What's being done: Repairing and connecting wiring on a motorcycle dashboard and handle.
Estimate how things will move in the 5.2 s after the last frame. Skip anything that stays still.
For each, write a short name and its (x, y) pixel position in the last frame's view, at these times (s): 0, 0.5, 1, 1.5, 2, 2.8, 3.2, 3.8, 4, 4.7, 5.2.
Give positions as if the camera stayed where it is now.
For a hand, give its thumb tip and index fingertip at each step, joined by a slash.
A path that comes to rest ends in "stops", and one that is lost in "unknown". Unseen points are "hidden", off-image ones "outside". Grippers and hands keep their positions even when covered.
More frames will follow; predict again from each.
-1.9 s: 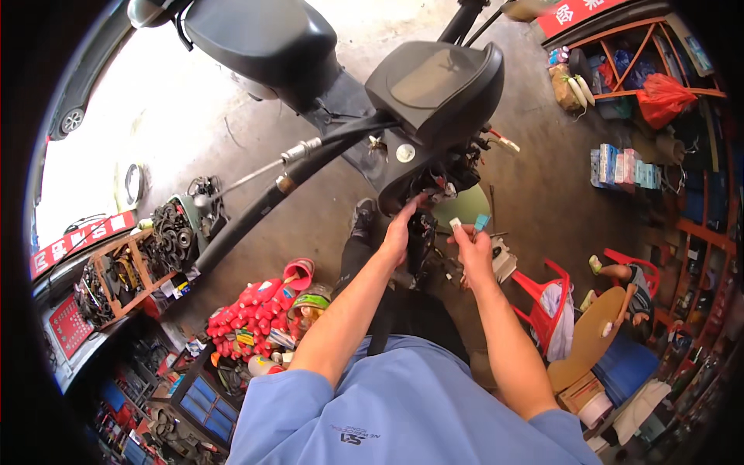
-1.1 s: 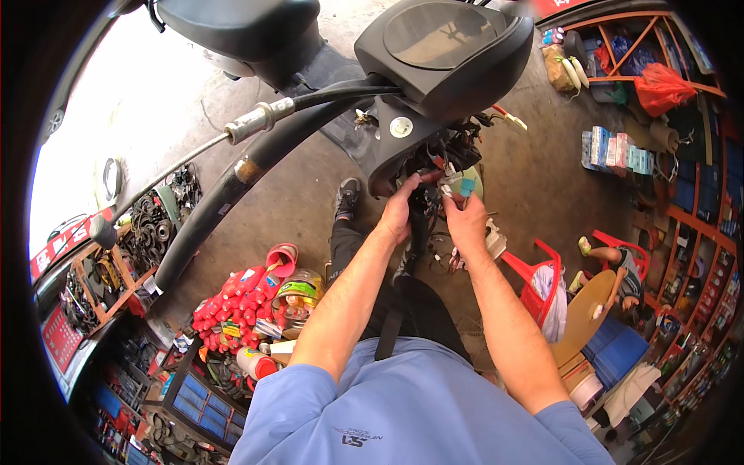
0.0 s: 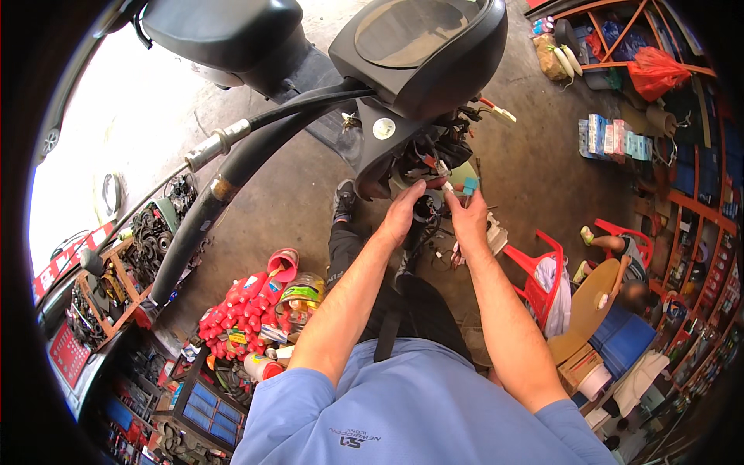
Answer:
black throttle grip with cable: (422, 219) (417, 218) (417, 216) (404, 226) (402, 220) (413, 204) (418, 203) (421, 209) (423, 206) (427, 208) (425, 213)
teal wire connector: (470, 185) (457, 184) (457, 184) (460, 188) (478, 188) (440, 187) (446, 184) (455, 183) (449, 186) (455, 175) (459, 189)
left hand: (422, 182)/(443, 179) (418, 181)/(441, 181) (418, 181)/(441, 181) (400, 188)/(421, 191) (395, 178)/(414, 172) (409, 169)/(416, 160) (417, 166)/(418, 154) (424, 175)/(433, 166) (422, 173)/(431, 167) (430, 176)/(440, 171) (431, 180)/(445, 173)
right hand: (447, 192)/(453, 191) (440, 194)/(445, 183) (439, 193)/(446, 181) (454, 196)/(448, 192) (473, 194)/(464, 188) (440, 196)/(434, 171) (446, 190)/(446, 162) (452, 189)/(454, 173) (445, 193)/(447, 179) (443, 172)/(443, 175) (446, 186)/(452, 185)

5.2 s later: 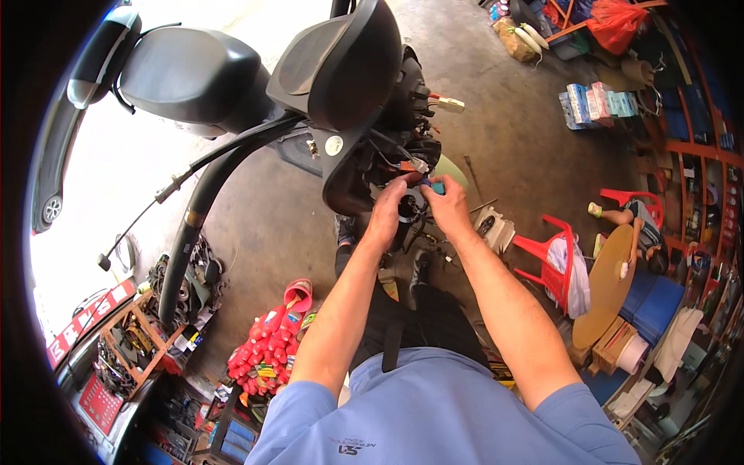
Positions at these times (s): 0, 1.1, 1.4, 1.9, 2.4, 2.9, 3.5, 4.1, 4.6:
teal wire connector: (437, 187) (442, 193) (439, 192) (427, 188) (425, 186) (423, 184) stops
left hand: (404, 184)/(418, 175) (390, 176)/(410, 173) (390, 176)/(411, 174) (391, 177)/(412, 175) (395, 180)/(413, 175) stops
right hand: (423, 187)/(430, 185) (452, 192)/(436, 188) (445, 192)/(433, 192) (430, 189)/(428, 187) (427, 187)/(425, 185) (423, 187)/(423, 177) stops

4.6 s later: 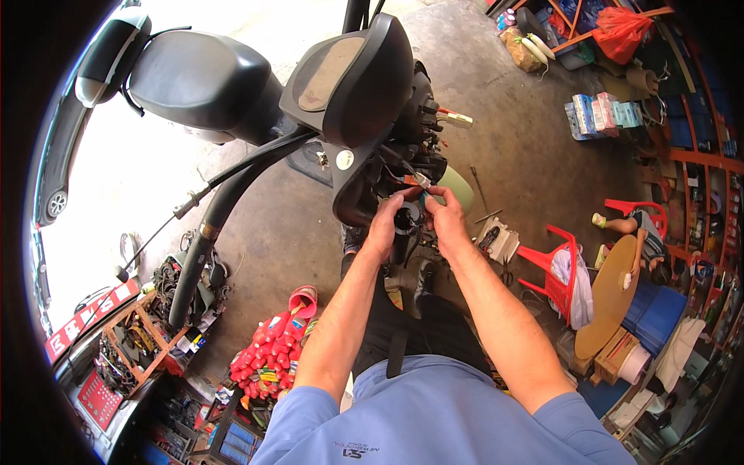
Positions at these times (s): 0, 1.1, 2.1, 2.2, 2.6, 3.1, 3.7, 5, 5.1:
black throttle grip with cable: (403, 230) (393, 247) (406, 273) (415, 270) (425, 271) (424, 274) (419, 276) (333, 299) (328, 300)
left hand: (400, 196)/(419, 189) (377, 211)/(401, 208) (355, 246)/(379, 241) (342, 227)/(351, 225) (343, 146)/(337, 158) (341, 141)/(331, 156) (332, 212)/(336, 208) (300, 261)/(331, 242) (298, 259)/(330, 241)
right hand: (426, 197)/(426, 191) (433, 209)/(426, 201) (417, 303)/(419, 291) (424, 301)/(425, 289) (431, 304)/(432, 291) (426, 308)/(428, 296) (426, 309)/(425, 298) (328, 306)/(332, 301) (321, 306)/(325, 302)

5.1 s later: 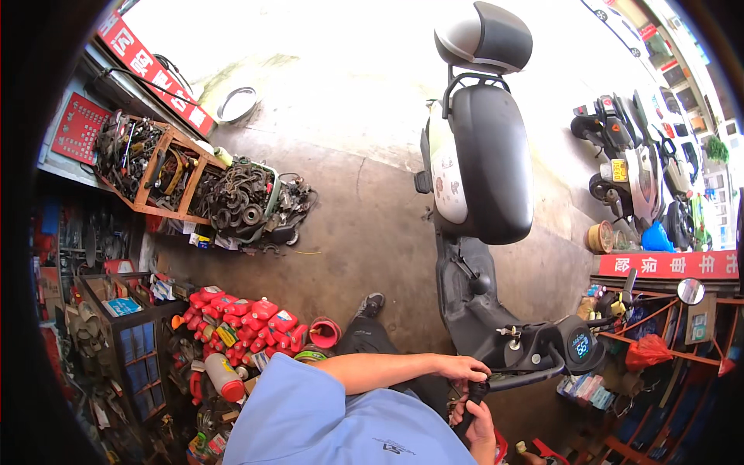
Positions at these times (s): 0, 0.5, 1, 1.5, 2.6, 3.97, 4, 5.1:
black throttle grip with cable: (473, 402) (465, 402) (460, 396) (444, 391) (458, 401) (453, 404) stops
left hand: (486, 376)/(491, 375) (477, 378)/(484, 373) (475, 381)/(477, 374) (473, 366)/(468, 367) (476, 385)/(478, 382) (470, 390)/(481, 386) stops
right hand: (471, 403)/(465, 400) (457, 397)/(457, 395) (448, 396)/(451, 393) (444, 385)/(444, 384) (462, 404)/(461, 392) (475, 407)/(460, 391) stops

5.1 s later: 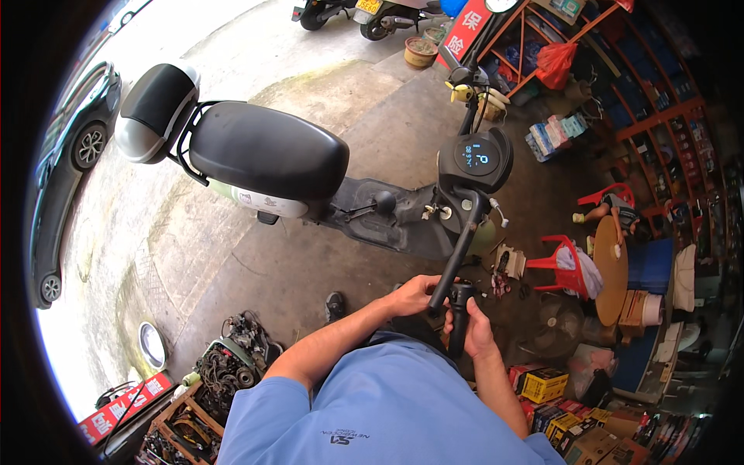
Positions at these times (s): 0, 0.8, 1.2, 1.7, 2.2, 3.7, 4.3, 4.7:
black throttle grip with cable: (459, 317) (456, 318) (452, 323) (454, 323) (455, 311) (454, 300) stops
left hand: (450, 303)/(459, 280) (447, 304)/(456, 284) (448, 300)/(452, 287) (449, 291)/(449, 284) (453, 280)/(454, 279) stops
right hand: (475, 297)/(450, 302) (469, 298)/(448, 306) (455, 304)/(444, 310) (447, 313)/(443, 311) (447, 306)/(445, 306) stops

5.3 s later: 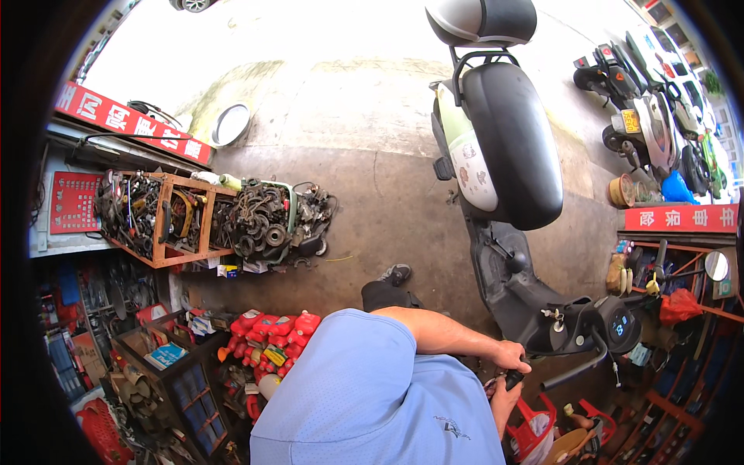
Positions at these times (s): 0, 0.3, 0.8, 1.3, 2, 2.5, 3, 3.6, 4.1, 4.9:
black throttle grip with cable: (510, 381) (512, 380) (514, 379) (501, 378) (496, 379) (512, 380) (513, 375) (503, 380) (499, 390) (495, 385)
left hand: (529, 371)/(518, 363) (530, 369)/(520, 362) (530, 369)/(520, 360) (519, 370)/(515, 358) (514, 369)/(509, 360) (527, 372)/(518, 365) (531, 367)/(522, 362) (524, 369)/(515, 361) (522, 370)/(517, 368) (518, 374)/(513, 367)
right hand: (502, 378)/(507, 377) (505, 376)/(510, 375) (505, 377)/(509, 376) (492, 376)/(502, 378) (488, 377)/(499, 378) (502, 379)/(506, 378) (506, 372)/(507, 371) (499, 377)/(499, 377) (510, 387)/(497, 380) (491, 381)/(490, 379)

